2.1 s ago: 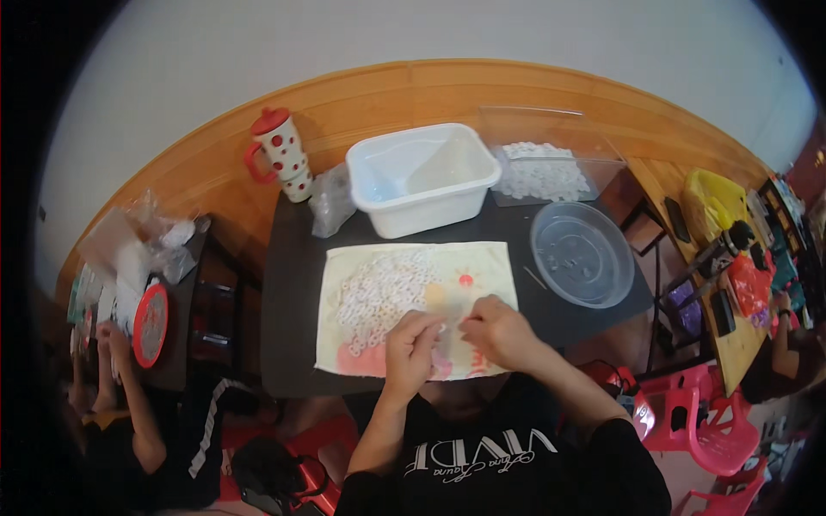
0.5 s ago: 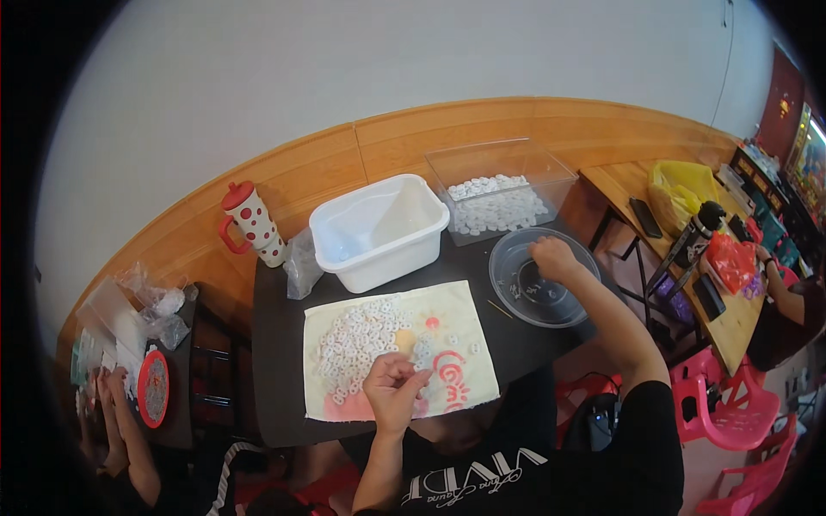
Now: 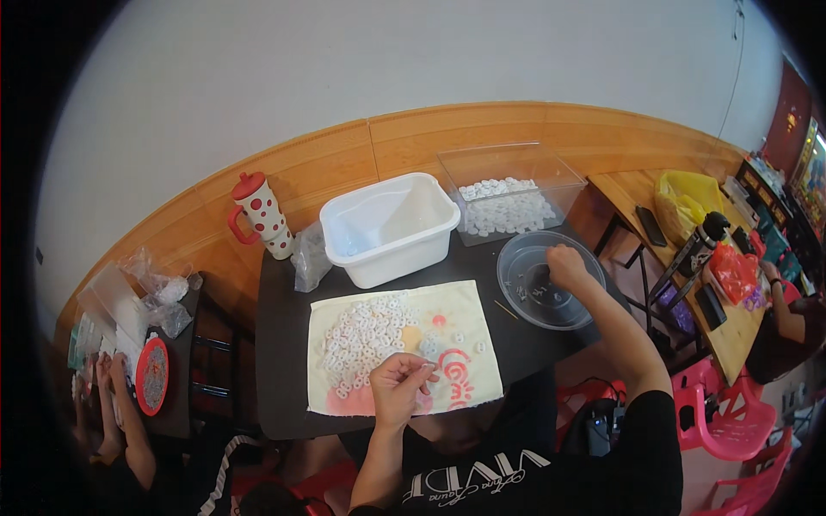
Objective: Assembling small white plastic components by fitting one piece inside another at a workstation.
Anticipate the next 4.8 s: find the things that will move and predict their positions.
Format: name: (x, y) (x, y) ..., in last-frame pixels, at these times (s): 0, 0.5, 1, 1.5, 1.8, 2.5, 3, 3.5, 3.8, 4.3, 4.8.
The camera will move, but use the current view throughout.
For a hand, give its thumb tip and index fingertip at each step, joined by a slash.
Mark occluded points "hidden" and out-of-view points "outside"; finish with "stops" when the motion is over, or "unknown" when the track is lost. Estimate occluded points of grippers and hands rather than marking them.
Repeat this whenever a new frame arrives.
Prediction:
small white plastic base piece: (434, 370) (432, 368) (435, 368) (438, 368) (438, 370) (430, 371) (420, 369) (400, 372) (427, 373) stops
left hand: (428, 368)/(425, 362) (426, 365)/(424, 360) (424, 367)/(422, 361) (431, 372)/(424, 345) (432, 375)/(424, 347) (430, 374)/(420, 351) (416, 375)/(406, 353) (394, 374)/(386, 356) (419, 376)/(412, 357) (423, 376)/(416, 356) (429, 378)/(422, 355)
right hand: (554, 268)/(552, 261) (553, 266)/(548, 264) (536, 266)/(538, 269) (445, 361)/(442, 359) (443, 363)/(441, 361) (443, 360)/(440, 354) (436, 355)/(425, 340) (431, 377)/(428, 371) (444, 351)/(434, 345) (450, 343)/(436, 340) (440, 359)/(430, 354)

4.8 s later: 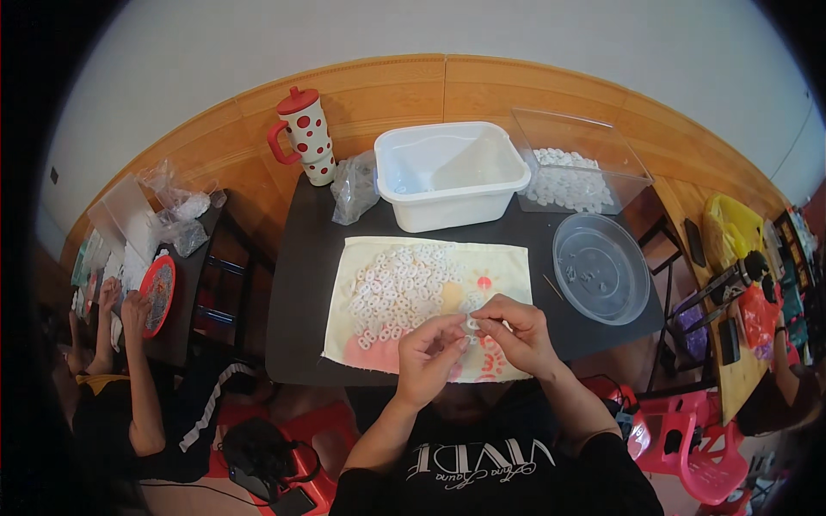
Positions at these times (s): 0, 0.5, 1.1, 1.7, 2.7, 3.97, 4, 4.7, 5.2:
left hand: (464, 343)/(463, 318) (458, 340)/(457, 318) (461, 339)/(462, 320) (463, 338)/(464, 322) (455, 345)/(462, 333) (455, 353)/(463, 338) (455, 351)/(463, 335) (460, 344)/(463, 332) (438, 327)/(437, 312)
right hand: (482, 326)/(473, 318) (475, 335)/(468, 326) (480, 337)/(469, 323) (478, 340)/(471, 329) (481, 351)/(470, 344) (490, 344)/(481, 335) (500, 330)/(493, 321) (463, 282)/(467, 278) (449, 332)/(451, 324)

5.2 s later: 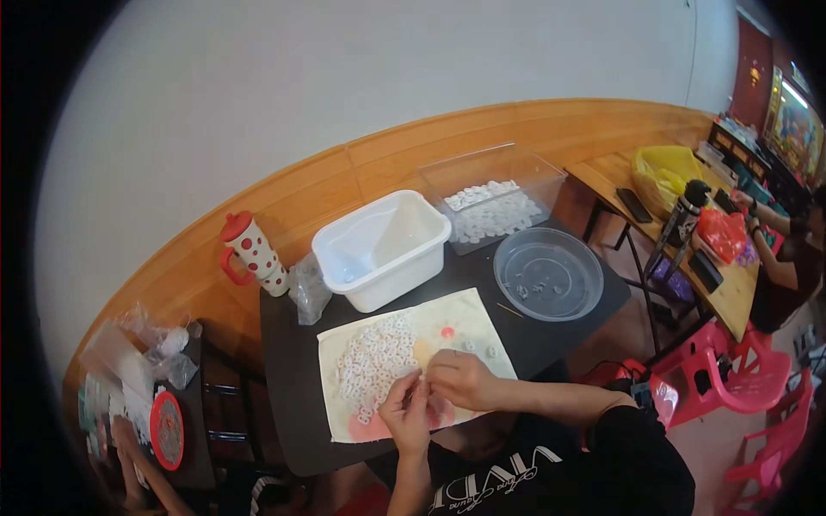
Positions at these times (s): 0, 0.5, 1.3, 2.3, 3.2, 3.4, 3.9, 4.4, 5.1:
left hand: (421, 383)/(416, 371) (433, 380)/(431, 375) (447, 385)/(444, 377) (448, 387)/(446, 378) (445, 380)/(444, 356) (465, 360)/(465, 336) (438, 361)/(435, 349) (440, 354)/(442, 347) (438, 367)/(438, 363)
right hand: (432, 384)/(430, 376) (552, 275)/(548, 272) (542, 283)/(534, 279) (519, 293)/(520, 292) (500, 337)/(500, 337) (498, 339)/(498, 340) (495, 345)/(495, 346) (493, 347)/(495, 346) (460, 354)/(459, 351)

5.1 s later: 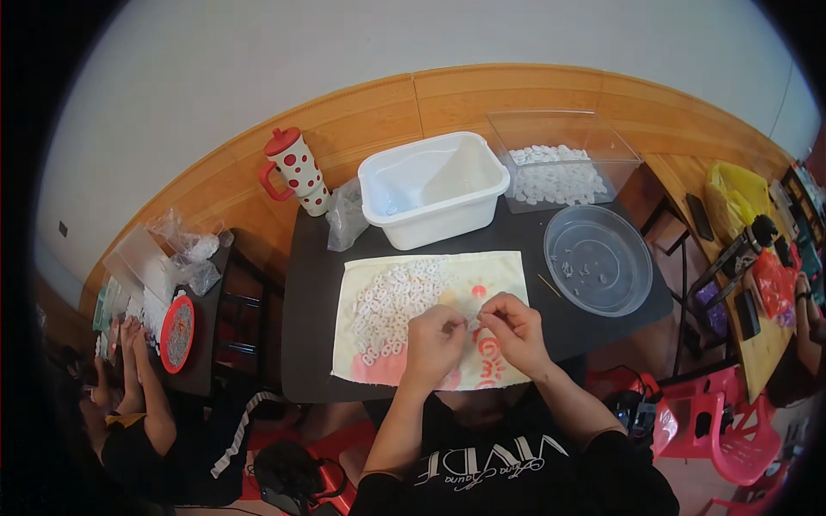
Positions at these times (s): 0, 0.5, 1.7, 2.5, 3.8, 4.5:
left hand: (461, 324)/(461, 320) (493, 340)/(494, 333) (469, 331)/(470, 317) (470, 337)/(470, 325) (468, 339)/(467, 326) (472, 342)/(470, 332)
right hand: (486, 317)/(486, 315) (522, 294)/(521, 291) (486, 316)/(485, 313) (481, 325)/(479, 323) (475, 332)/(473, 329) (477, 329)/(473, 322)

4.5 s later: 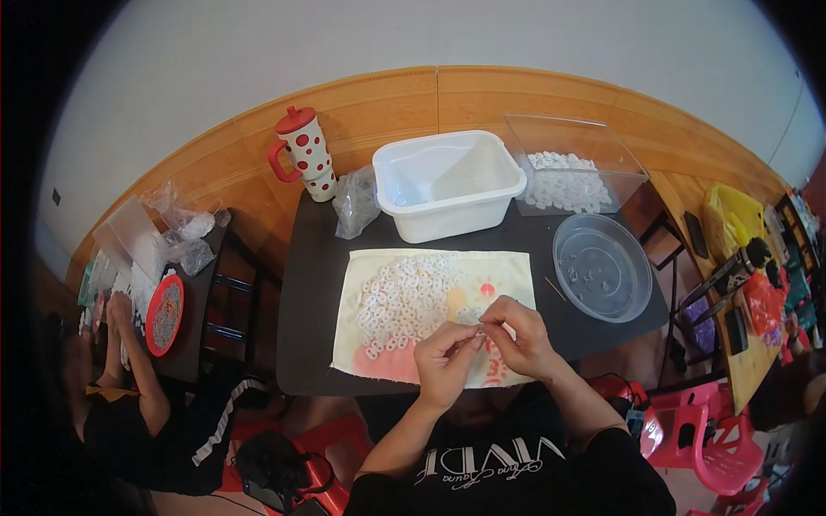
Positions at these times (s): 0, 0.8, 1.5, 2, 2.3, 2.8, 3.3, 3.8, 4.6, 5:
small white plastic base piece: (480, 332) (454, 329) (454, 334) (461, 336) (470, 338) (473, 337) (470, 337) (479, 340) hidden hidden
small white plastic ring cap: hidden hidden hidden (486, 316) (479, 323) (476, 326) (472, 331) (480, 337) hidden hidden
left hand: (479, 340)/(479, 330) (450, 336)/(449, 322) (450, 340)/(449, 328) (457, 343)/(456, 327) (467, 343)/(466, 326) (469, 345)/(467, 328) (467, 343)/(466, 328) (474, 349)/(471, 332) (473, 352)/(474, 342) (469, 360)/(472, 354)
right hand: (486, 328)/(485, 320) (494, 332)/(489, 322) (489, 332)/(495, 327) (487, 324)/(483, 315) (484, 326)/(480, 319) (483, 327)/(480, 324) (482, 335)/(475, 328) (488, 345)/(480, 336) (494, 352)/(485, 345) (491, 365)/(484, 358)

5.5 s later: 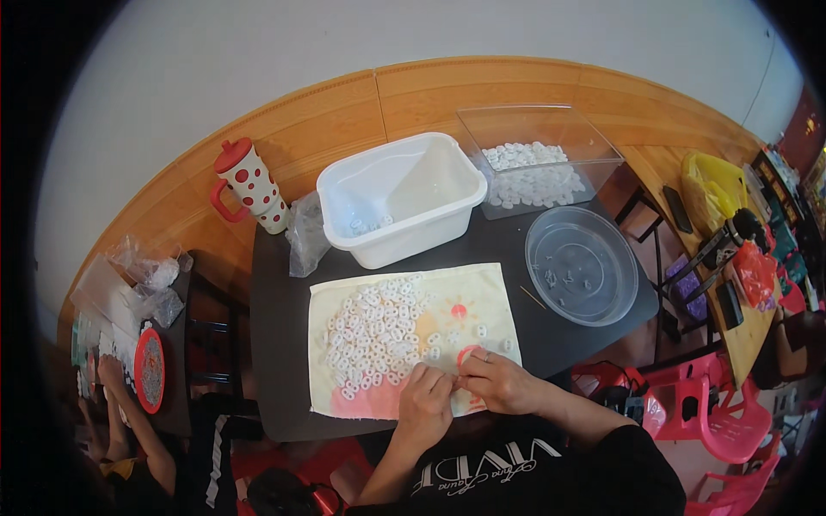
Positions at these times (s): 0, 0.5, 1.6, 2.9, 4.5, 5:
small white plastic base piece: hidden hidden hidden (427, 366) (441, 367) (444, 368)
left hand: (448, 389)/(454, 380) (450, 388)/(454, 382) (402, 367)/(400, 355) (425, 372)/(421, 357) (437, 372)/(436, 357) (442, 372)/(437, 350)
right hand: (473, 389)/(464, 383) (478, 396)/(467, 386) (442, 364)/(440, 355) (441, 362)/(443, 359) (514, 320)/(509, 316) (450, 363)/(447, 361)

